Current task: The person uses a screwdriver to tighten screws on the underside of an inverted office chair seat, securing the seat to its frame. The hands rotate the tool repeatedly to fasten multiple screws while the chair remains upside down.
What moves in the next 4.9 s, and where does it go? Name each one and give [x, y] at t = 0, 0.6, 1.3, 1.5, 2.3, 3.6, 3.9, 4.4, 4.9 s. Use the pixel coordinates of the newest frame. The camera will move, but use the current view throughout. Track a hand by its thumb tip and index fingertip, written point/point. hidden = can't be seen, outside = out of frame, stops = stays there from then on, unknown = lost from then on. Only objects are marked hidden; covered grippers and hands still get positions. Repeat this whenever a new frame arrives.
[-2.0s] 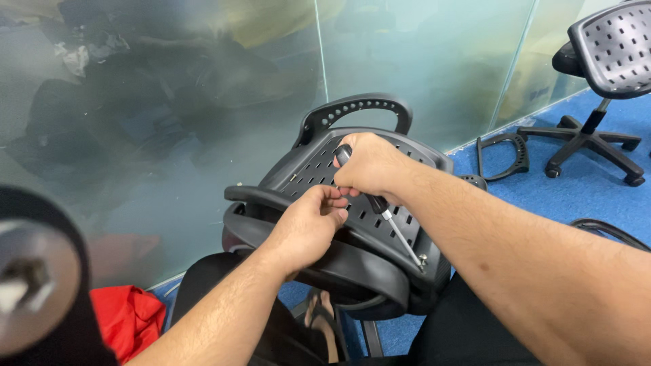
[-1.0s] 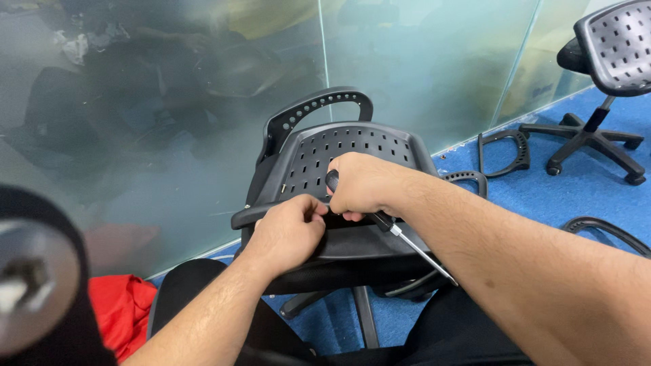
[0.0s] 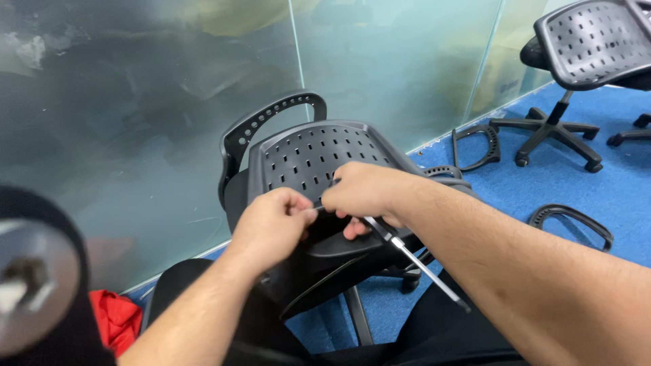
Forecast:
black-handled screwdriver: [389, 236] [393, 219] [330, 201] [335, 203] [367, 194] [362, 198] [354, 206] [355, 210] [365, 213]
black office chair with perforated shell: [325, 198] [312, 203] [303, 209] stops
small silver screw: [317, 208] [311, 244] [345, 252] [351, 251] [347, 247] [351, 246] hidden hidden hidden
left hand: [311, 214]/[307, 216] [313, 251]/[309, 247] [340, 254]/[344, 247] [344, 253]/[349, 245] [347, 252]/[345, 244] [351, 246]/[348, 260] [356, 245]/[358, 260] [352, 246]/[352, 255] [354, 238]/[352, 247]
right hand: [330, 205]/[332, 207] [333, 193]/[334, 183] [314, 180]/[318, 150] [328, 198]/[314, 149] [367, 202]/[366, 154] [362, 206]/[355, 159] [352, 216]/[340, 174] [352, 221]/[345, 176] [361, 226]/[359, 184]

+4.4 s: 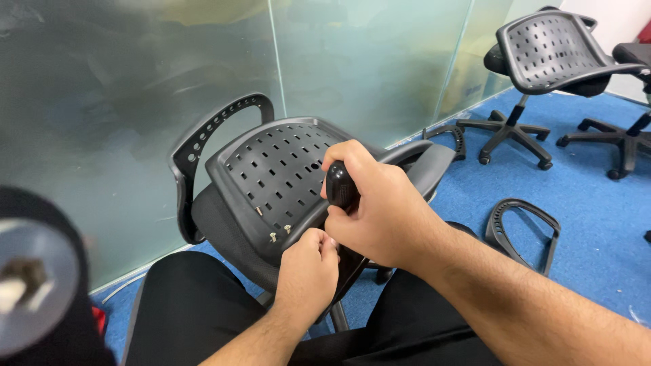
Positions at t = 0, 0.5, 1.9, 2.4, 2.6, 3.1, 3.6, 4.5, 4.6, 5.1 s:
black-handled screwdriver: [339, 199] [349, 202] [360, 207] [362, 205] [362, 204] [363, 203] [362, 203] [355, 210] [356, 212] [335, 217]
left hand: [332, 239]/[332, 248] [334, 231]/[331, 240] [329, 229]/[336, 247] [335, 230]/[337, 240] [333, 224]/[333, 233] [334, 223]/[331, 232] [332, 228]/[332, 235] [331, 228]/[332, 238] [332, 227]/[332, 236] [343, 240]/[333, 215]
right hand: [336, 210]/[330, 166] [344, 215]/[342, 174] [355, 219]/[354, 184] [356, 216]/[356, 181] [357, 214]/[356, 178] [360, 213]/[357, 178] [356, 212]/[354, 176] [348, 221]/[344, 189] [347, 223]/[343, 191] [327, 229]/[323, 204]

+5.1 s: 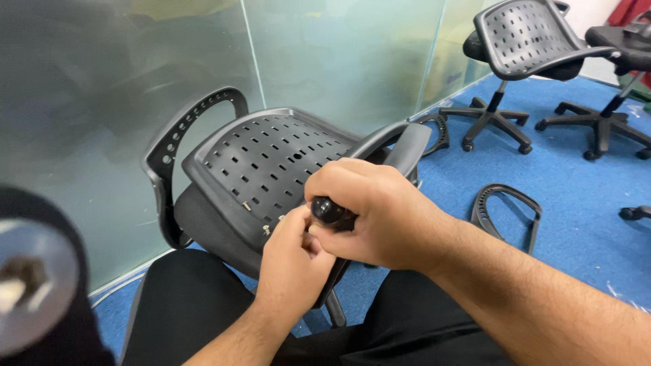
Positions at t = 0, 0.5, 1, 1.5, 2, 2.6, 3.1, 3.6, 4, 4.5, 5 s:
black-handled screwdriver: [327, 212] [301, 210] [314, 213] [332, 194] [327, 189] [319, 205] [309, 187] [302, 185] [326, 171] [303, 136] [305, 145]
left hand: [336, 236]/[324, 211] [315, 227]/[320, 212] [319, 238]/[317, 238] [328, 235]/[317, 228] [328, 232]/[324, 231] [328, 227]/[320, 199] [308, 232]/[316, 222] [322, 203]/[329, 192] [282, 207]/[277, 196] [295, 235]/[286, 219] [302, 239]/[295, 221]
right hand: [319, 225]/[315, 200] [302, 230]/[303, 201] [313, 230]/[314, 203] [327, 211]/[326, 174] [321, 211]/[323, 175] [300, 213]/[306, 190] [303, 209]/[316, 181] [310, 206]/[296, 176] [314, 189]/[319, 158] [294, 130]/[315, 110] [296, 142]/[317, 120]

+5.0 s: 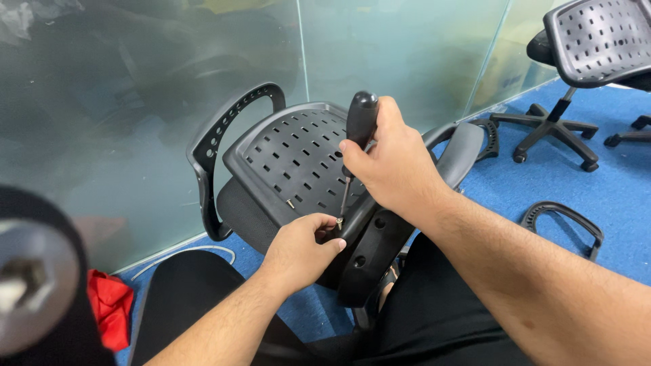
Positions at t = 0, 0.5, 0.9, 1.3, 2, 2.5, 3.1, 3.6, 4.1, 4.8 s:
black-handled screwdriver: [355, 149] [354, 152] [355, 152] [348, 152] [339, 162] [345, 166] [337, 173] [339, 169] [341, 172] [336, 168]
small silver screw: [339, 223] [339, 223] [339, 223] [339, 223] [368, 231] [364, 233] [365, 236] [365, 237] [368, 242] [362, 238]
left hand: [342, 243]/[336, 223] [344, 241]/[334, 225] [358, 274]/[354, 278] [346, 210]/[335, 187] [355, 195]/[342, 198] [352, 197]/[347, 201] [354, 185]/[350, 166] [354, 183]/[347, 170] [351, 187]/[339, 172] [345, 182]/[342, 177]
right hand: [346, 146]/[369, 124] [346, 149]/[371, 129] [345, 142]/[374, 122] [334, 149]/[358, 122] [319, 147]/[326, 110] [324, 133]/[320, 102] [322, 140]/[311, 113] [323, 137]/[312, 118] [318, 126]/[302, 112] [316, 142]/[327, 116]

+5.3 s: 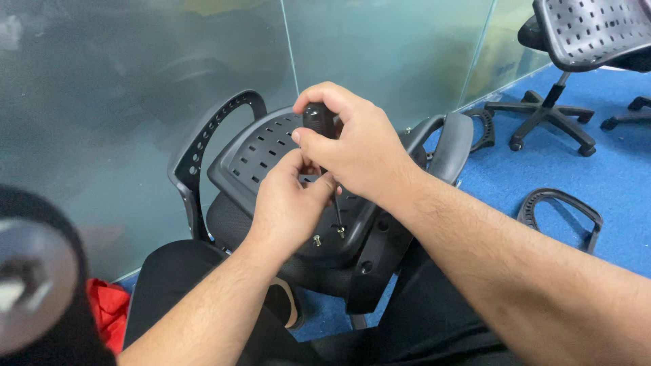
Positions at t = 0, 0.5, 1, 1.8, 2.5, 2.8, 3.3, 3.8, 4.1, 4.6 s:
left hand: [334, 176]/[329, 174] [338, 176]/[328, 173] [339, 176]/[333, 158] [339, 173]/[336, 172] [335, 173]/[336, 170] [332, 175]/[326, 171] [339, 178]/[331, 163] [337, 176]/[335, 176] [339, 174]/[335, 163] [340, 172]/[328, 161]
right hand: [306, 139]/[303, 113] [308, 138]/[313, 102] [300, 134]/[317, 107] [310, 125]/[317, 96] [312, 115]/[298, 78] [306, 135]/[313, 100] [303, 135]/[295, 109] [317, 120]/[297, 98] [304, 133]/[318, 111] [313, 134]/[308, 97]

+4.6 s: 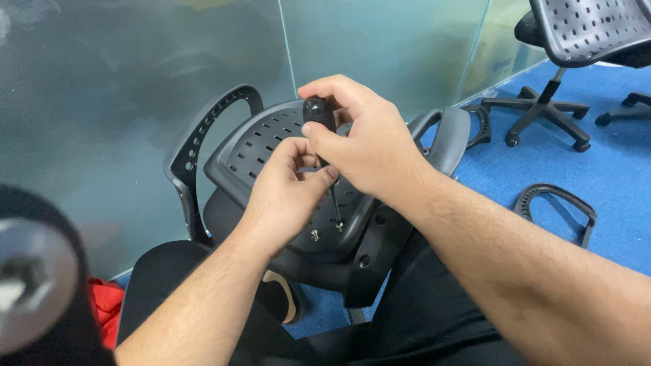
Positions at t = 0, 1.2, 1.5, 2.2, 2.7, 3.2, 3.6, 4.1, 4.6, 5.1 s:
left hand: [337, 170]/[324, 160] [332, 172]/[323, 169] [332, 173]/[325, 171] [342, 175]/[340, 171] [338, 179]/[330, 175] [333, 176]/[319, 175] [330, 175]/[316, 172] [330, 172]/[329, 170] stops
right hand: [310, 132]/[304, 94] [297, 136]/[294, 100] [311, 118]/[289, 84] [307, 124]/[295, 110] [313, 126]/[289, 102] [305, 138]/[294, 108] [302, 137]/[287, 108] [305, 134]/[289, 103] [311, 119]/[294, 98] [307, 118]/[291, 84]

